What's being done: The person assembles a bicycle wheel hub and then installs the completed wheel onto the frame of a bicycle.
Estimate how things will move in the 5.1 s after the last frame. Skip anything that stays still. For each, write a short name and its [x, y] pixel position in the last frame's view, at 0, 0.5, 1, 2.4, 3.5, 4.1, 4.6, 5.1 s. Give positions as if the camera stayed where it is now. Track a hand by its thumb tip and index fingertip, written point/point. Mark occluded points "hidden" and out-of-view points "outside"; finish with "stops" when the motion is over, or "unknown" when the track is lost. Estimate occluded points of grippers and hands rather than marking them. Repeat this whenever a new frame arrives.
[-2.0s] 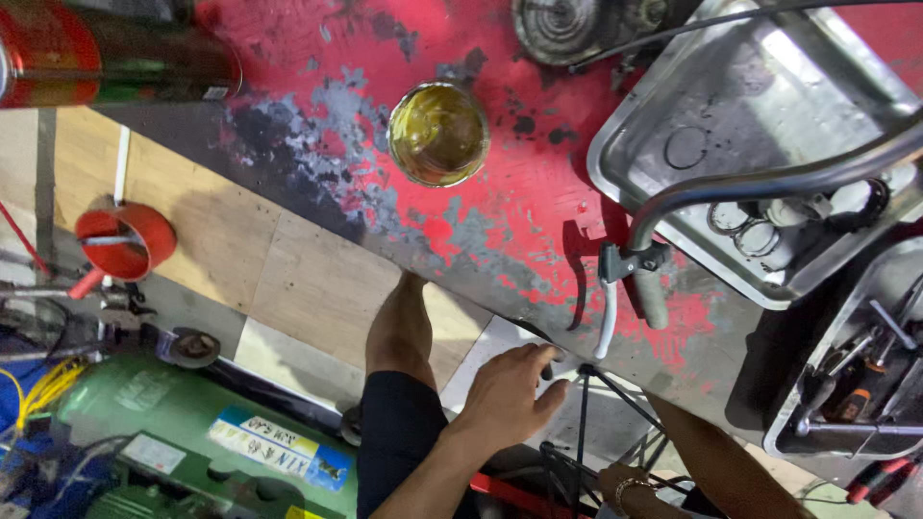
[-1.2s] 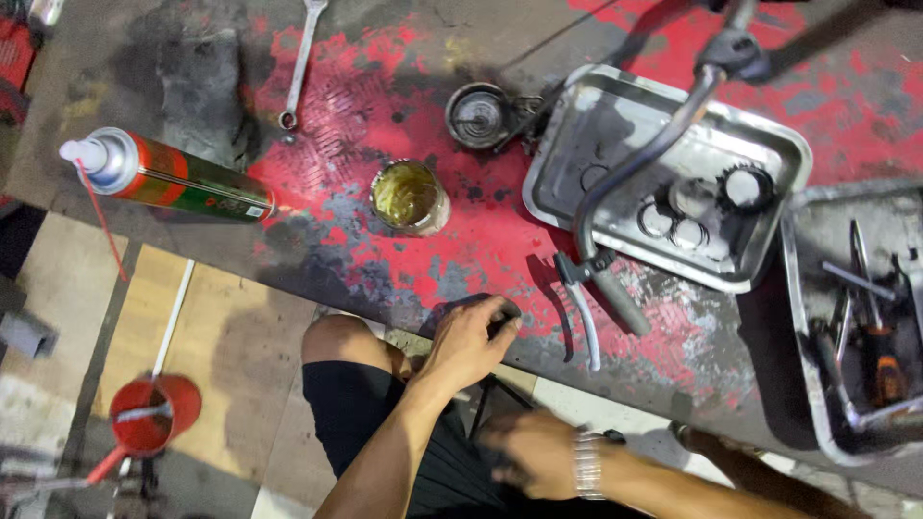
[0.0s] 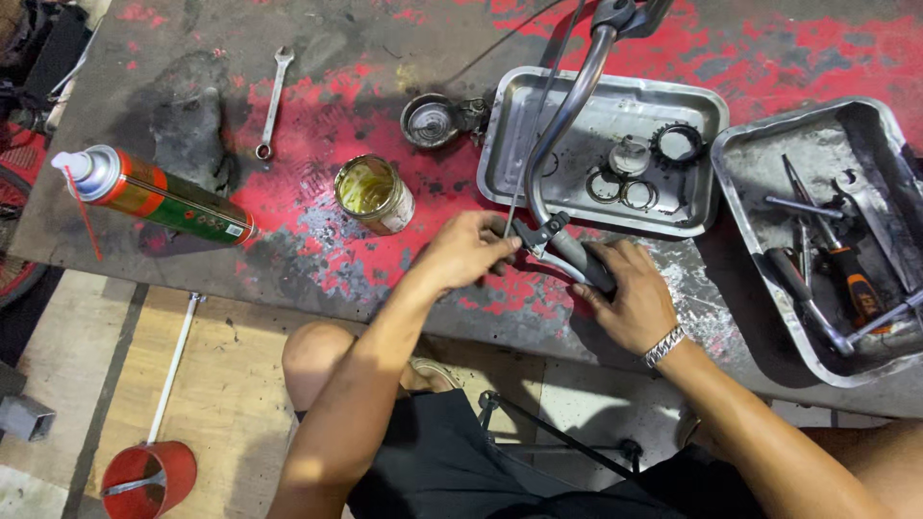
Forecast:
gray brake cable: [531, 144] [519, 149] [548, 143] [511, 121] [511, 112] [530, 121] [524, 119] [518, 115]
left hand: [515, 240]/[510, 241] [533, 248]/[513, 249] [509, 237]/[499, 235] [543, 239]/[553, 219] [511, 252]/[525, 231] [513, 255]/[516, 246] [516, 250]/[524, 230] [509, 235]/[513, 213]
right hand: [576, 290]/[590, 245] [577, 291]/[591, 246] [572, 285]/[574, 234] [572, 289]/[564, 239] [570, 289]/[561, 238] [578, 280]/[544, 237] [579, 286]/[551, 244] [574, 288]/[564, 241]

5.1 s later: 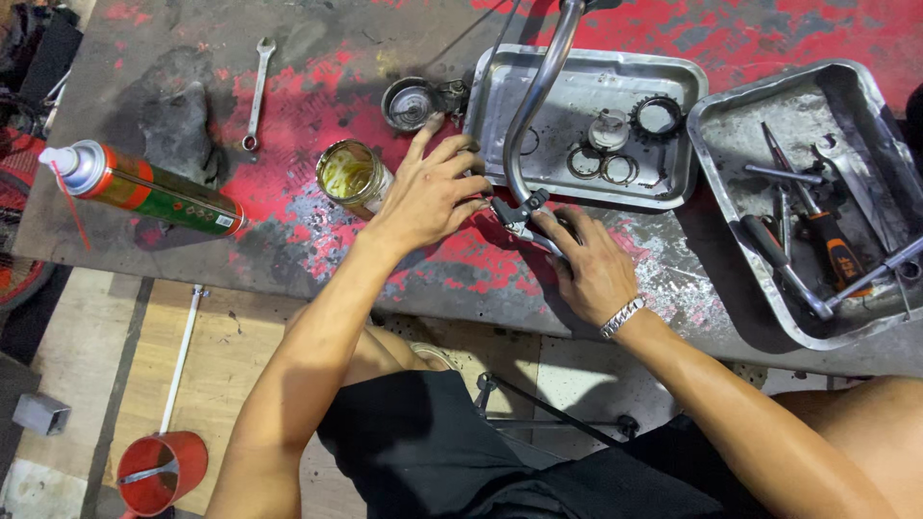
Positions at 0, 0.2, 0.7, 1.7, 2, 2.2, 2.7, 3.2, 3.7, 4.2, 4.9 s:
gray brake cable: [480, 84] [477, 81] [476, 85] [483, 88] [502, 96] [514, 94] [509, 101] [504, 95] [518, 81] [510, 71] outside
left hand: [486, 209]/[488, 187] [485, 204]/[484, 183] [480, 203]/[477, 177] [485, 197]/[484, 170] [493, 163]/[476, 147] [507, 162]/[498, 154] [505, 173]/[504, 159] [504, 176]/[499, 163] [509, 182]/[507, 161] [501, 160]/[491, 150] [524, 105]/[520, 83]
right hand: [554, 260]/[540, 212] [549, 268]/[539, 221] [544, 259]/[565, 238] [522, 260]/[558, 236] [531, 260]/[546, 249] [531, 259]/[544, 250] [529, 253]/[539, 236] [524, 246]/[536, 233] [527, 245]/[540, 233] [541, 244]/[557, 217] [623, 271]/[629, 239]

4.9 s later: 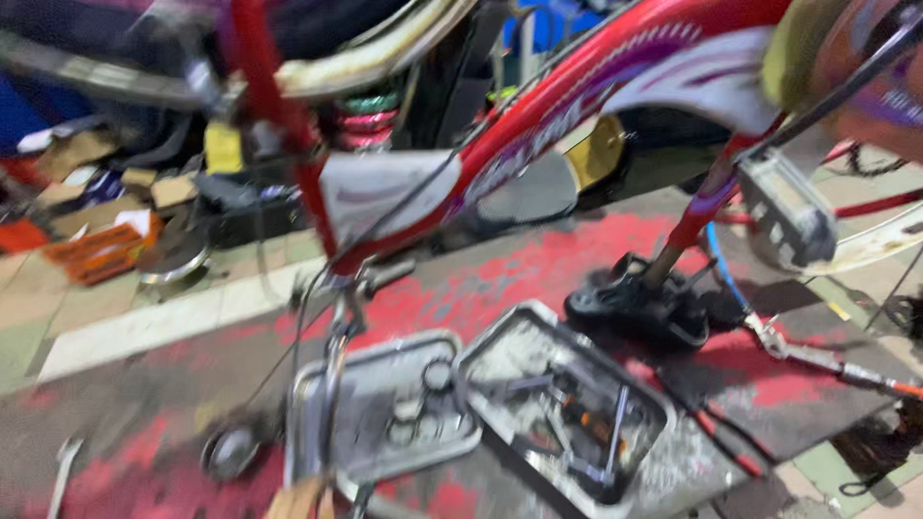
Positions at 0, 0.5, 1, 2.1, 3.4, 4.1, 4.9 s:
left hand: [322, 439]/[313, 423] [530, 498]/[541, 478] unknown
right hand: outside/[460, 509] outside outside outside outside outside unknown

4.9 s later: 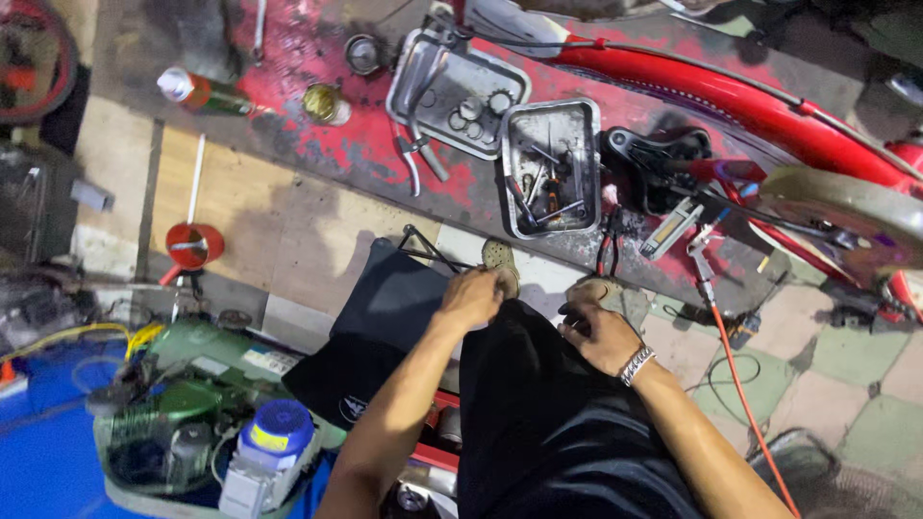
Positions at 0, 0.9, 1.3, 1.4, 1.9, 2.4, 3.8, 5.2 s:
small metal fitting: hidden hidden hidden hidden hidden [566, 211] [851, 490] outside
left hand: [501, 293]/[496, 279] [563, 189]/[561, 179] [572, 162]/[565, 158] [564, 148]/[558, 149] [529, 172]/[523, 171] [575, 213]/[570, 211] [888, 498]/[864, 471] outside
right hand: [565, 329]/[567, 312] [582, 329]/[586, 323] [578, 349]/[584, 343] [581, 339]/[583, 334] [579, 343]/[584, 338] [601, 312]/[599, 307] [861, 493]/[842, 472] outside

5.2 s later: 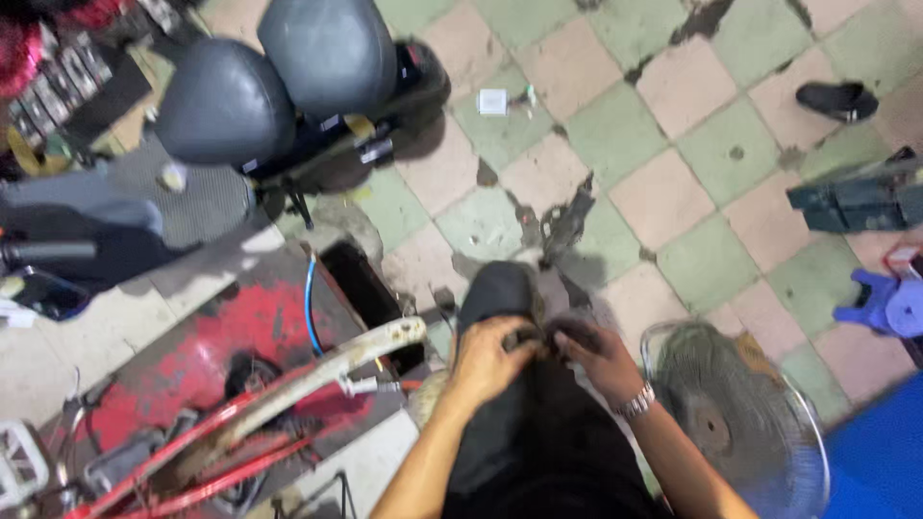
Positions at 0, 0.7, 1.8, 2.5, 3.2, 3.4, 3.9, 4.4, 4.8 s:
small metal fitting: [542, 339] [538, 358] [533, 368] [549, 267] [375, 198] [330, 199] [255, 209] [231, 228] [249, 241]
left hand: [537, 345]/[531, 328] [529, 358]/[531, 343] [525, 373]/[530, 358] [530, 268]/[534, 247] [362, 202]/[355, 199] [321, 203]/[316, 208] [263, 233]/[237, 246] [235, 228]/[211, 259] [247, 246]/[233, 257]
right hand: [561, 343]/[553, 330] [548, 363]/[543, 354] [549, 380]/[547, 372] [570, 272]/[567, 256] [389, 199]/[384, 196] [341, 198]/[337, 200] [266, 190]/[262, 201] [237, 211]/[244, 224] [251, 228]/[257, 230]

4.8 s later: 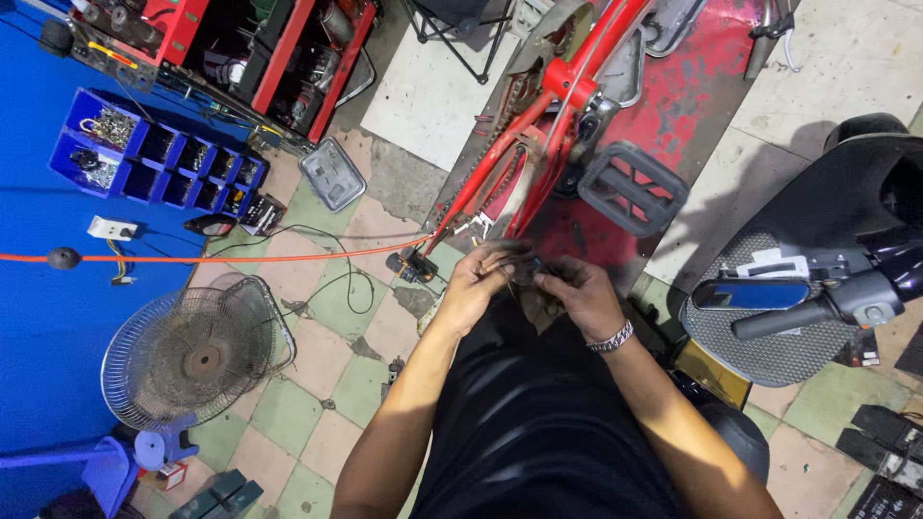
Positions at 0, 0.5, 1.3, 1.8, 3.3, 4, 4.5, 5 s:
gray brake cable: [574, 87] [574, 87] [555, 102] [560, 98] [554, 77] stops
small metal fitting: [525, 268] [513, 244] [520, 221] [517, 219] [473, 234] [473, 235] [470, 237] [464, 236]
left hand: [512, 270]/[521, 244] [501, 238]/[504, 230] [516, 220]/[514, 209] [514, 224]/[511, 207] [475, 236]/[475, 233] [474, 239]/[474, 236] [473, 240]/[473, 239] [465, 239]/[469, 238]
right hand: [542, 278]/[540, 275] [541, 270]/[541, 265] [539, 230]/[551, 235] [537, 212]/[551, 214] [523, 159]/[526, 157] [519, 161]/[523, 161] stops

